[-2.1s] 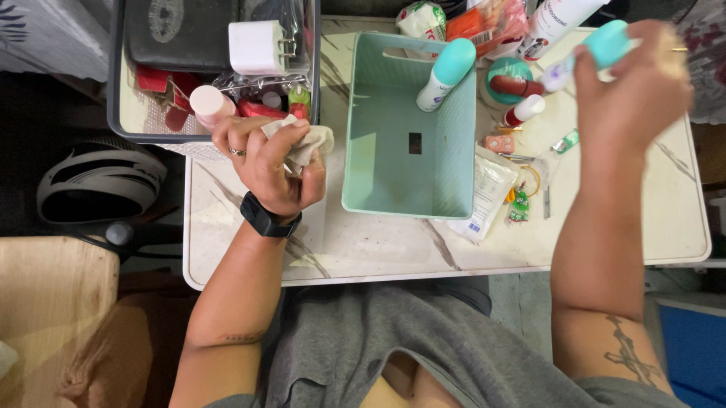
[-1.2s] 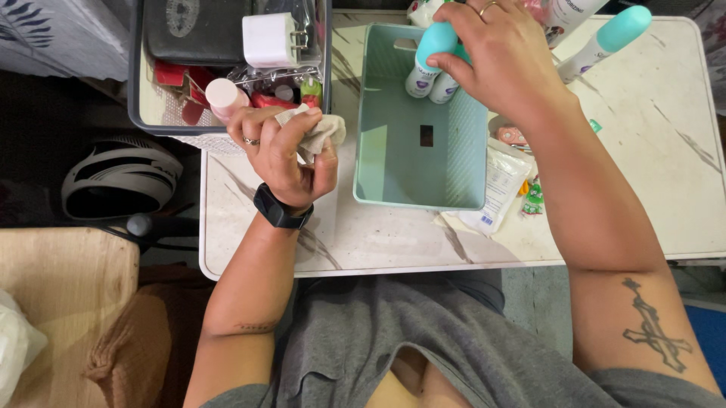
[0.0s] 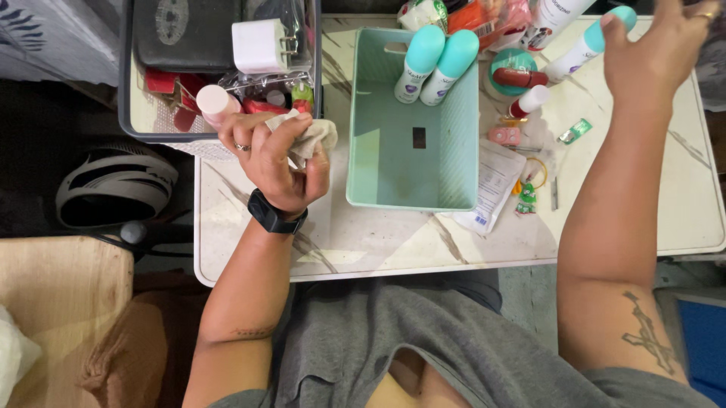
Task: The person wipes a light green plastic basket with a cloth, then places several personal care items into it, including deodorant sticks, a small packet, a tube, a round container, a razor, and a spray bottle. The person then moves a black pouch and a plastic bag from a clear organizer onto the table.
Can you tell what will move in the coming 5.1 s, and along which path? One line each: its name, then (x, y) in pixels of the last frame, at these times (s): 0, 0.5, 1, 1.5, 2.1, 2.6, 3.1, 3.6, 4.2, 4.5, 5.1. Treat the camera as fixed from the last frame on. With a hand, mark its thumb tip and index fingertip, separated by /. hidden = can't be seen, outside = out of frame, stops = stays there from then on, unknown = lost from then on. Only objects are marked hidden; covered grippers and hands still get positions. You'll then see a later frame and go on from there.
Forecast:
white deodorant with teal cap: (588, 45) (601, 32) (396, 53) (389, 61) stops
orange and pink plastic packet: (485, 19) (485, 19) hidden hidden hidden hidden hidden (387, 171) (379, 191) (390, 190) (390, 190)
right hand: (619, 33)/(656, 6) (622, 69)/(661, 38) (393, 52)/(414, 18) (379, 52)/(409, 34) (390, 32)/(417, 13) unknown

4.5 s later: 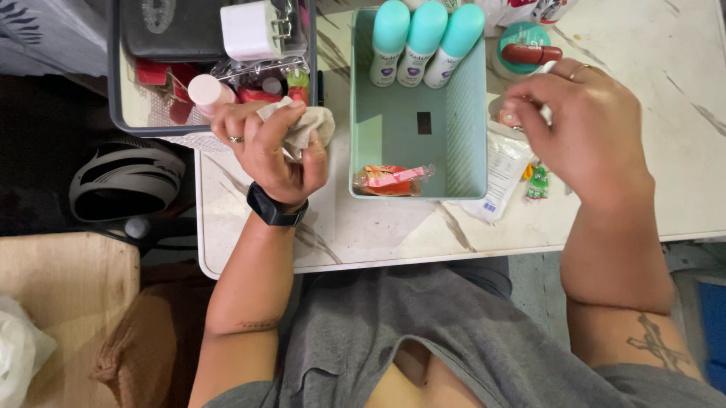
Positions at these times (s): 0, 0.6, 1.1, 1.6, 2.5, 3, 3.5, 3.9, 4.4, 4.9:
flat white sachet: (501, 173) (506, 179) (511, 173) (539, 74) (392, 121) (404, 146) (412, 116) (422, 131) stops
right hand: (504, 112)/(507, 108) (498, 133)/(499, 121) (578, 106)/(574, 96) (645, 38)/(620, 34) (428, 163)/(396, 138) (424, 145)/(401, 129) (432, 165)/(400, 140) (442, 122)/(423, 91) (531, 127)/(526, 107) (504, 128)/(505, 113)

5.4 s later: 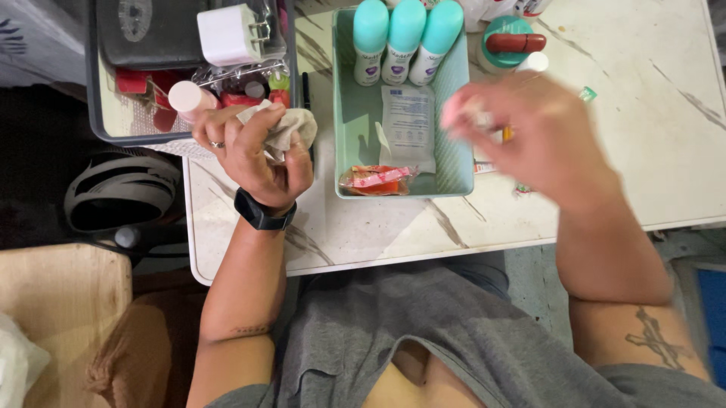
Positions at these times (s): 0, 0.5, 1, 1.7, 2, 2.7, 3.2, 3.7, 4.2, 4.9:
small pink box: (459, 113) (414, 179) (415, 182) stops
small red bottle with white cap: (532, 65) (532, 65) (532, 65) (523, 74) (524, 72) (352, 86) stops
dark red lip tint tube: (515, 43) (515, 43) (515, 43) (515, 43) (515, 43) (515, 43) (515, 43) (504, 39) (506, 38) (361, 133)
right hand: (458, 133)/(462, 122) (421, 181)/(428, 168) (423, 178)/(429, 168) (527, 75)/(564, 57) (521, 74)/(553, 64) (361, 98)/(370, 77) (366, 86)/(363, 50) (507, 42)/(539, 4) (509, 49)/(520, 39) (360, 117)/(377, 112)

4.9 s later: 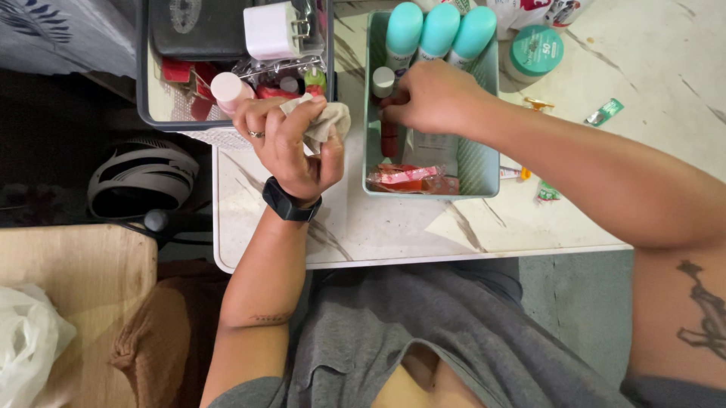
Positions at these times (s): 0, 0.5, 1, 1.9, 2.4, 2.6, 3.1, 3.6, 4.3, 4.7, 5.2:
round jar with teal lid: (534, 52) (534, 52) (534, 52) (557, 44) (435, 105) (430, 106) (446, 97) stops
L-shaped metal hex key: (561, 134) (561, 134) (561, 134) (561, 134) hidden hidden hidden (565, 132) (576, 101) (496, 83) (420, 135)
right hand: (387, 118)/(404, 114) (398, 129)/(403, 128) unknown

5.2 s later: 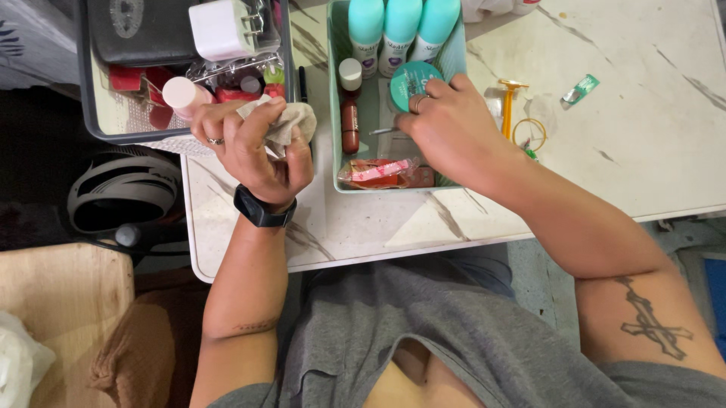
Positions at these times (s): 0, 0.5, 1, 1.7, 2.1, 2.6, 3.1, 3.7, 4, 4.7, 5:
crumpled off-white cloth: (292, 121) (291, 122) (293, 120) (291, 121) (291, 122) (292, 122) (289, 124) (290, 123) (289, 123) (324, 126) (319, 121)
L-shaped metal hex key: (392, 129) (394, 127) (417, 126) stops
key ring with green charm: (530, 142) (530, 142) (530, 142) (533, 138) (541, 129) (498, 122) (459, 148) (433, 166) stops
orange disposable razor: (508, 108) (508, 108) (508, 108) (508, 108) (508, 108) (508, 108) (508, 108) (508, 108) (506, 121) (531, 101) (458, 106)
left hand: (294, 133)/(276, 105) (294, 132)/(273, 104) (295, 134)/(276, 102) (293, 133)/(275, 104) (294, 135)/(276, 106) (294, 136)/(273, 106) (293, 136)/(272, 107) (293, 134)/(274, 105) (292, 133)/(273, 104) (329, 133)/(319, 112) (327, 124)/(320, 104)
right hand: (427, 134)/(411, 128) (433, 142)/(418, 137) (597, 72)/(602, 69) (522, 144)/(554, 113) (529, 134)/(554, 131) (493, 109)/(505, 94) (427, 167)/(430, 153) (513, 75)/(521, 57) (511, 93)/(511, 75) (556, 55)/(556, 52) (489, 65)/(487, 52)

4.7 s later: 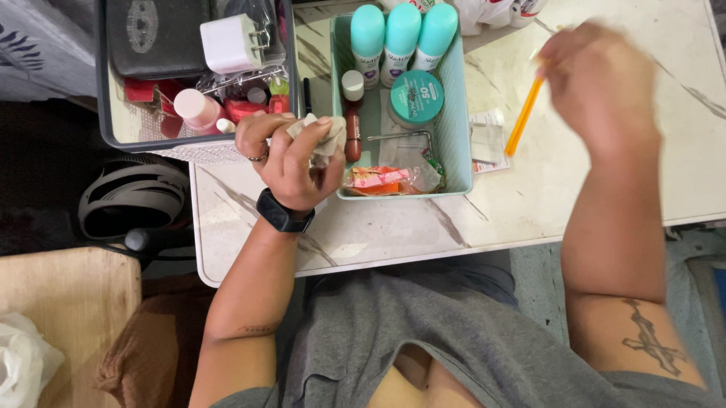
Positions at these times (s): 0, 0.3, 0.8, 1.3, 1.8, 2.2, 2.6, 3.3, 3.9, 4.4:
orange disposable razor: (526, 110) (453, 116) (417, 162) (404, 156) stops
folded white paper with red stripe: (488, 142) (488, 142) (488, 142) (488, 142) (487, 143) (501, 129) (458, 125) (419, 136) (423, 112) (425, 134)
right hand: (550, 66)/(550, 63) (484, 76)/(482, 65) (407, 134)/(397, 123) (496, 70)/(484, 58) (491, 151)/(505, 116) (511, 135)/(541, 118) (465, 115)/(472, 81) (429, 150)/(417, 101) (443, 64)/(433, 70) (444, 96)/(427, 94)

